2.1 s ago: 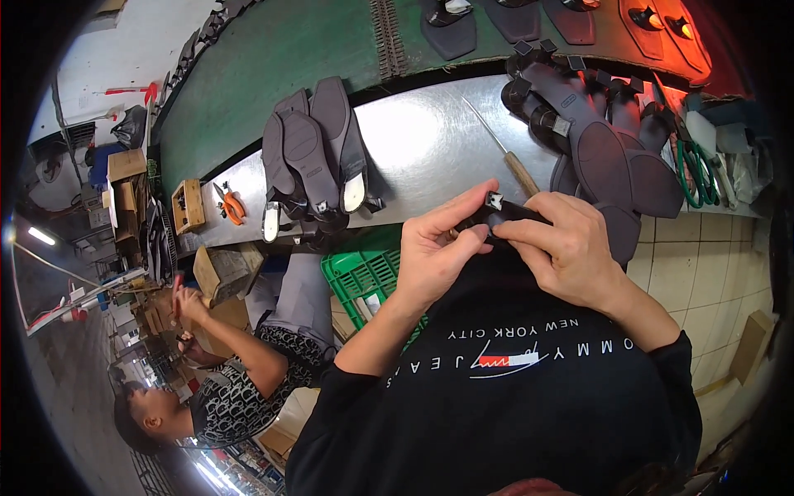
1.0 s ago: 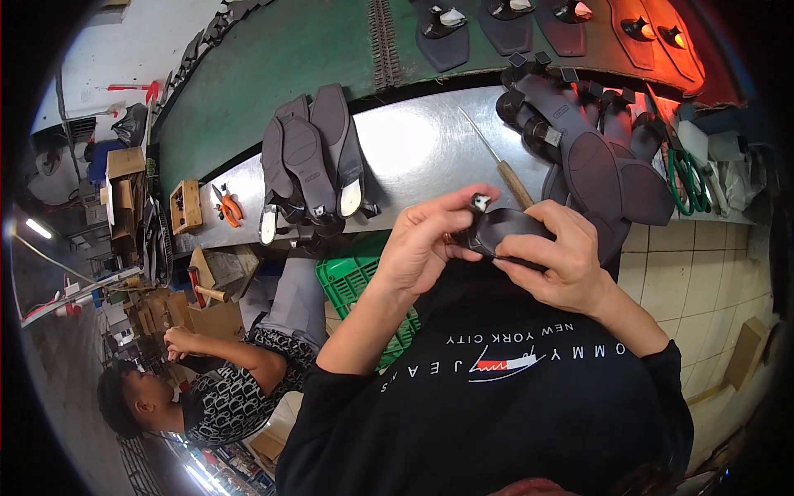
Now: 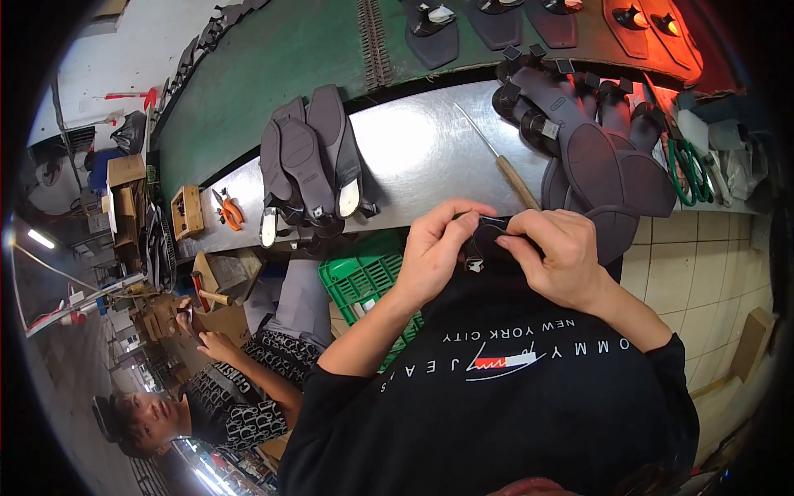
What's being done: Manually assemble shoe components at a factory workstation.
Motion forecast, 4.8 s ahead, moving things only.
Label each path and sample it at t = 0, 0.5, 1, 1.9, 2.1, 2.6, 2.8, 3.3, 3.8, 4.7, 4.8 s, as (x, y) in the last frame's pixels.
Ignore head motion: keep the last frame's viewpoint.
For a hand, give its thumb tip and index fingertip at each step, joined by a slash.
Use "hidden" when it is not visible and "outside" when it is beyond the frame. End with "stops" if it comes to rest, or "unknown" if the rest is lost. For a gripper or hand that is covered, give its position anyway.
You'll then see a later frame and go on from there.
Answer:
dark shoe sole with heel: (499, 238) (496, 236) (482, 186) (477, 134) (491, 129) (510, 129) (527, 135) (522, 135) (486, 115) (283, 154) (283, 154)
awl with wooden handle: (498, 156) (498, 156) (491, 185) (478, 232) (484, 228) (497, 212) (485, 228) (488, 227) (472, 228) (496, 207) (511, 193)
left hand: (472, 216)/(489, 215) (481, 227)/(484, 221) (379, 231)/(372, 219) (420, 180)/(430, 181) (427, 178)/(443, 183) (413, 166)/(449, 175) (389, 171)/(450, 182) (369, 171)/(435, 189) (382, 160)/(433, 182) (231, 225)/(258, 202) (230, 243)/(240, 228)
right hand: (509, 238)/(524, 237) (506, 242)/(518, 225) (452, 231)/(465, 198) (487, 231)/(470, 188) (487, 232)/(474, 191) (502, 219)/(480, 190) (484, 234)/(470, 191) (496, 226)/(486, 225) (480, 246)/(480, 243) (503, 212)/(509, 221) (515, 200)/(518, 209)

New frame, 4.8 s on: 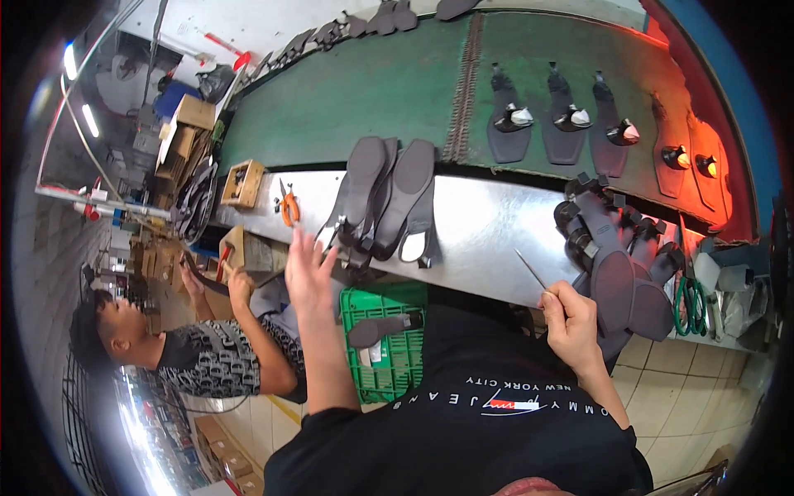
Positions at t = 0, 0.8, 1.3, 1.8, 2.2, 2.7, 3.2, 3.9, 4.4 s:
dark shoe sole with heel: (507, 119) (504, 110) (535, 150) (551, 293) (542, 305) (542, 306) (539, 305) (537, 307) (535, 315)
awl with wooden handle: (546, 289) (541, 245) (535, 254) stops
left hand: (293, 234)/(303, 226) (519, 130)/(506, 119) (518, 154)/(510, 128) (503, 287)/(514, 259) (505, 294)/(513, 264) (505, 297)/(512, 267) (504, 298)/(512, 269) (504, 302)/(515, 270) (499, 309)/(514, 277)
right hand: (546, 295)/(546, 303) (530, 269)/(532, 246) (584, 261)/(585, 249) (559, 341)/(589, 325) (552, 337)/(564, 290) (553, 336)/(561, 293) (552, 335)/(558, 293) (552, 333)/(555, 295) (549, 336)/(554, 300)

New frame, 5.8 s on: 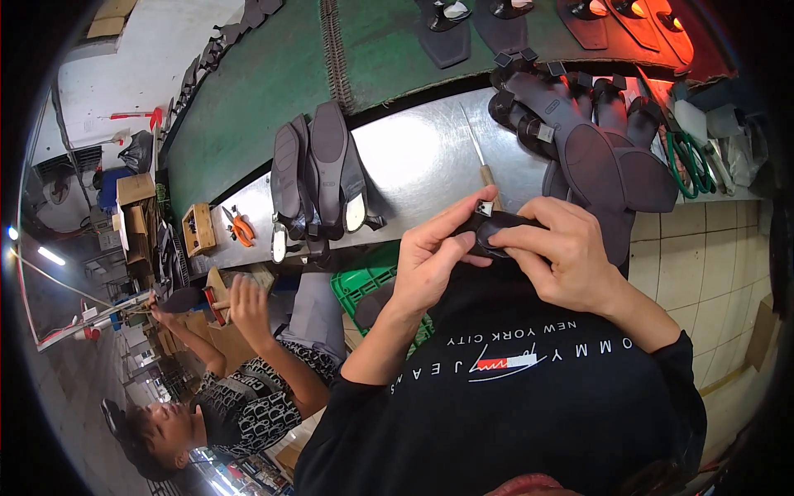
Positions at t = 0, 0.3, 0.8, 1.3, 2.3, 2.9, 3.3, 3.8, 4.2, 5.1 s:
dark shoe sole with heel: (506, 236) (506, 236) (495, 234) (508, 233) (490, 246) (391, 127) (355, 102) (477, 90) (523, 131) (532, 165)
awl with wooden handle: (484, 165) (484, 165) (484, 165) (484, 165) (484, 165) (461, 130) (442, 202) (468, 219) (487, 232) (481, 233)
left hand: (468, 236)/(483, 194) (471, 235)/(480, 192) (463, 230)/(474, 189) (469, 210)/(491, 200) (476, 237)/(479, 229) (347, 193)/(356, 181) (343, 174)/(356, 164) (419, 172)/(442, 170) (397, 169)/(443, 175) (358, 184)/(439, 197)
right hand: (520, 247)/(508, 236) (519, 262)/(505, 244) (502, 261)/(504, 246) (517, 239)/(530, 226) (507, 244)/(512, 235) (464, 162)/(465, 121) (466, 207)/(442, 155) (491, 206)/(468, 181) (489, 231)/(473, 187) (487, 239)/(479, 233)

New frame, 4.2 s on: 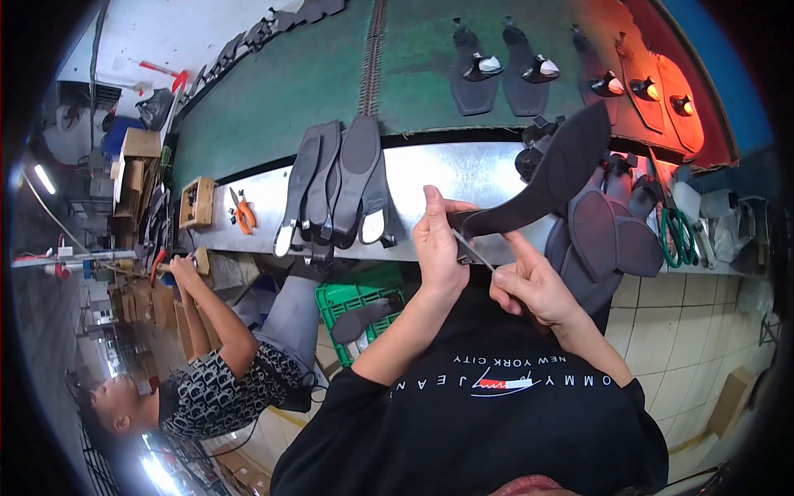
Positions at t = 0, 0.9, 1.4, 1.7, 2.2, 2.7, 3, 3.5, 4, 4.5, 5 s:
dark shoe sole with heel: (546, 186) (551, 215) (402, 165) (454, 165) (464, 169) (493, 193) (489, 193) (429, 178) (415, 176) (320, 185) (301, 192)
awl with wooden handle: (493, 269) (486, 269) (494, 254) (491, 260) (514, 258) (485, 266) (541, 235) (544, 283) (540, 278) (513, 221) (488, 185)
left hand: (431, 194)/(468, 210) (391, 199)/(459, 228) (406, 199)/(464, 211) (412, 194)/(478, 221) (427, 181)/(480, 203) (477, 205)/(496, 232) (479, 216)/(506, 223) (502, 244)/(493, 190) (498, 250)/(483, 187) (314, 204)/(338, 187) (278, 205)/(257, 195)
right hand: (499, 267)/(490, 226) (495, 274)/(489, 267) (502, 262)/(505, 261) (500, 268)/(503, 269) (511, 272)/(510, 262) (482, 265)/(475, 242) (510, 245)/(504, 218) (531, 259)/(526, 212) (544, 233)/(514, 221) (515, 224)/(495, 205) (496, 195)/(488, 170)

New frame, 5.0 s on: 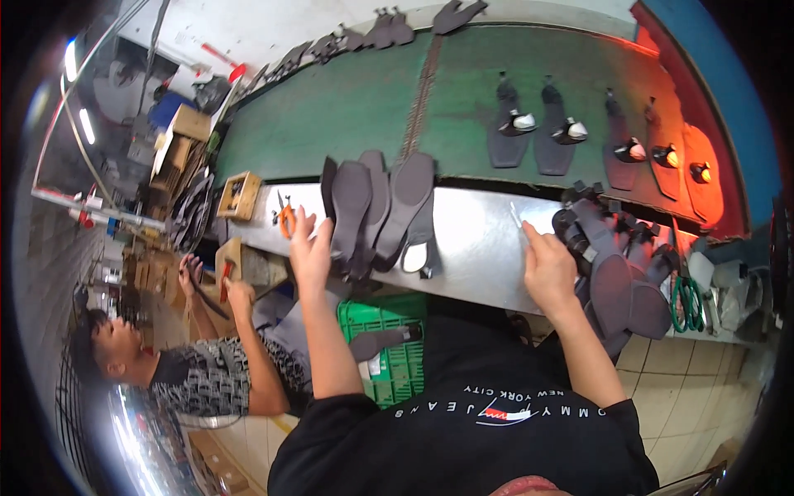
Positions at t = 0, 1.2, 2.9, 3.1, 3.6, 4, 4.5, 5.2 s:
dark shoe sole with heel: (509, 125) (562, 273) (547, 323) (547, 327) (545, 330) (540, 328) (536, 317) (534, 322)
awl with wooden handle: (527, 238) hidden (541, 251) stops
left hand: (331, 216)/(311, 202) (545, 255)/(550, 223) (509, 324)/(518, 300) (508, 328)/(519, 301) (502, 330)/(521, 306) (495, 328)/(521, 308) (500, 314)/(521, 284) (502, 316)/(522, 286)
right hand: (533, 248)/(530, 225) (628, 261)/(600, 241) (560, 351)/(562, 314) (560, 350)/(561, 313) (557, 349)/(556, 311) (550, 346)/(550, 311) (545, 330)/(542, 311) (535, 350)/(533, 328)

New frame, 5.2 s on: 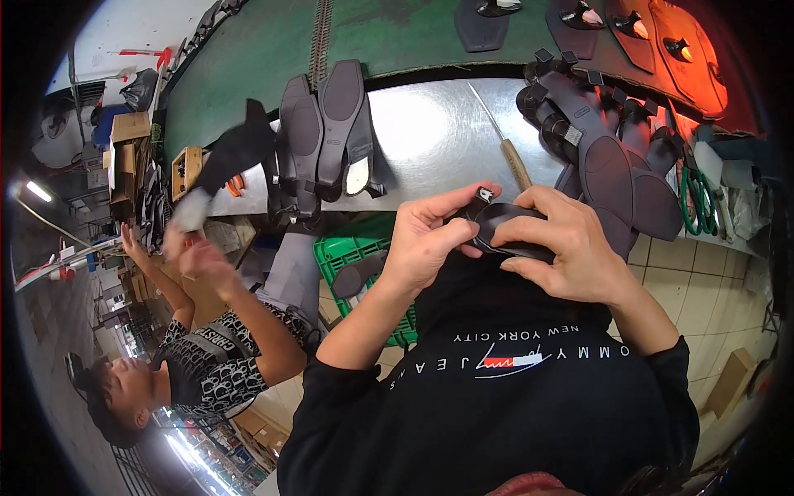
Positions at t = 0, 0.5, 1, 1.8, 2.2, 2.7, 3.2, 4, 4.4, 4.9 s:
dark shoe sole with heel: (511, 229) (514, 226) (500, 240) (459, 212) (429, 110) (380, 73) (436, 84) (542, 140) (551, 156) (442, 81)
awl with wooden handle: (504, 141) (504, 141) (504, 141) (504, 141) (486, 128) (475, 211) (471, 196) (520, 211) (489, 209) (495, 197)
left hand: (470, 227)/(487, 185) (468, 221)/(485, 180) (474, 221)/(495, 205) (415, 203)/(414, 193) (367, 164)/(378, 165) (352, 158)/(366, 148) (391, 157)/(415, 146) (388, 157)/(450, 174) (375, 155)/(444, 178) (391, 138)/(455, 142)
right hand: (518, 265)/(510, 238) (512, 256)/(511, 241) (516, 241)/(531, 235) (516, 203)/(523, 173) (474, 148)/(480, 111) (475, 215)/(456, 161) (477, 208)/(463, 159) (515, 195)/(512, 208) (499, 217)/(495, 210) (505, 211)/(505, 207)

